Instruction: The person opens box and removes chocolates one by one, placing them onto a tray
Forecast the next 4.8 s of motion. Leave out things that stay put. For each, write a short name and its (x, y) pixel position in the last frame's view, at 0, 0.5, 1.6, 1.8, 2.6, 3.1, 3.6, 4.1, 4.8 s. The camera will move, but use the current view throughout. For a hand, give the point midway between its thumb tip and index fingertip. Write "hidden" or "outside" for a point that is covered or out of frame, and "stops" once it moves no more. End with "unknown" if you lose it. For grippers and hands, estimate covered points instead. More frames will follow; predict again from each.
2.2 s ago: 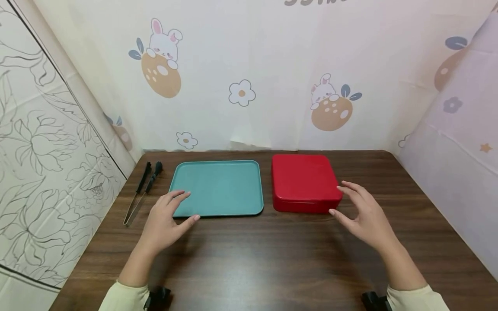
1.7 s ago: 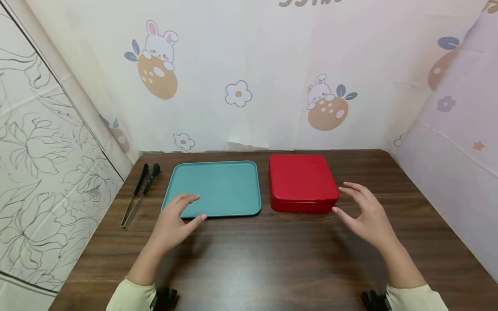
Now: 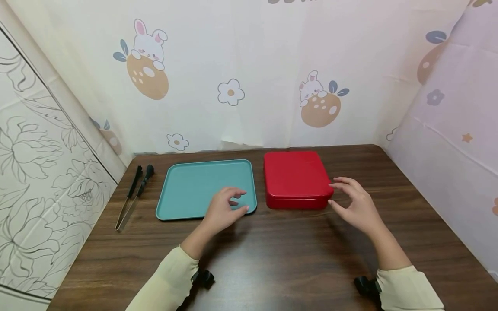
left hand: (255, 202) (269, 200) (280, 191) stops
right hand: (339, 196) (335, 196) (320, 195) (319, 195) (315, 195) stops

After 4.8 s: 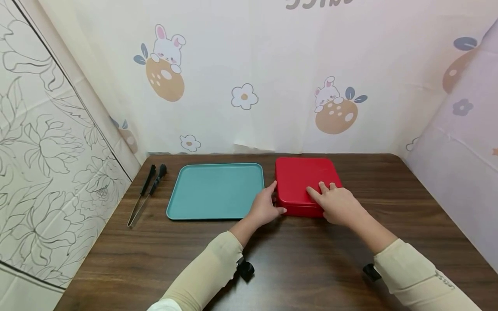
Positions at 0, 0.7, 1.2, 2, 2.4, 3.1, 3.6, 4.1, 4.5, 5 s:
red square box lid: (309, 180) (310, 179) (310, 179) (311, 178) (312, 178) (314, 175) (318, 172) (315, 175) (314, 179) (323, 180)
left hand: (290, 195) (291, 196) (288, 193) (288, 174) (296, 173) (299, 170) (298, 169) (292, 175) (290, 181) (286, 192)
right hand: (325, 203) (327, 200) (328, 200) (331, 199) (332, 201) (341, 198) (364, 187) (358, 192) (358, 195) (367, 198)

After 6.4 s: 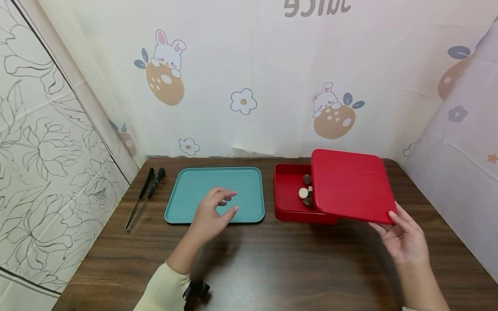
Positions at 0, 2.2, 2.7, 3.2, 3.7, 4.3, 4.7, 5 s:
red square box lid: (352, 185) hidden (390, 186) (385, 188) stops
left hand: (245, 203) (160, 196) (148, 198) (143, 201) (142, 202) (140, 203) (143, 202) (144, 203)

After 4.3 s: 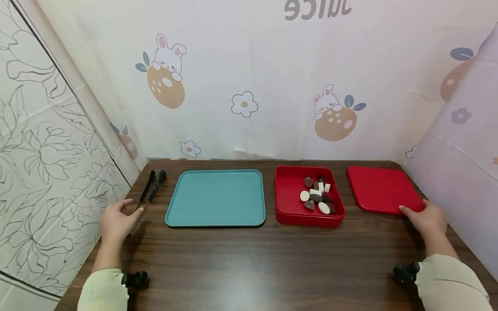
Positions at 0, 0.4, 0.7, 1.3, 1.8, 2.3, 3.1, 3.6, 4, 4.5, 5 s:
black-tipped metal tongs: (146, 198) (146, 198) (146, 198) (147, 197) (147, 196) (149, 195) (156, 189) (172, 184) (188, 183) (203, 185) (219, 187)
left hand: (141, 206) (144, 205) (145, 206) (149, 203) (149, 203) (148, 204) (153, 198) (168, 191) (183, 191) (199, 190) (212, 193)
right hand: (427, 204) (426, 201) (416, 198) (390, 205) (372, 205) (359, 203) (352, 202) (351, 200) stops

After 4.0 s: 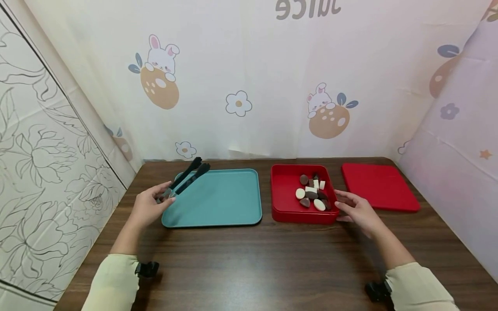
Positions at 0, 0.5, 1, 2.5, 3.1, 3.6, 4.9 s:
black-tipped metal tongs: (182, 182) (197, 182) (211, 185) (254, 188) (267, 188) (276, 190) (285, 185)
left hand: (179, 191) (194, 190) (208, 192) (249, 191) (263, 188) (272, 187) (281, 181)

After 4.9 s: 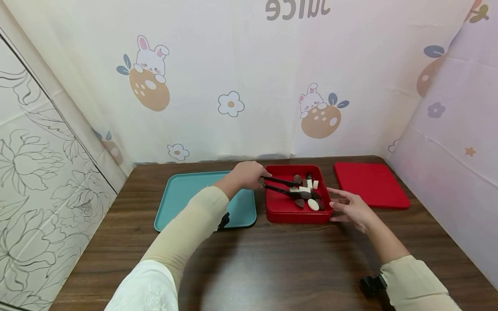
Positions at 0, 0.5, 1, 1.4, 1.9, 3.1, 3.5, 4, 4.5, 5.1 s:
black-tipped metal tongs: (279, 186) (278, 186) (278, 184) (277, 184) (271, 185) (251, 182) (242, 182) (234, 180) (225, 178) (219, 179)
round white chocolate: (294, 190) (294, 190) (294, 190) (296, 189) (293, 190) (275, 184) (267, 182) (258, 178) (248, 173) (241, 176)
left hand: (275, 181) (274, 182) (274, 181) (274, 181) (269, 183) (245, 183) (236, 183) (228, 182) (220, 181) (217, 182)

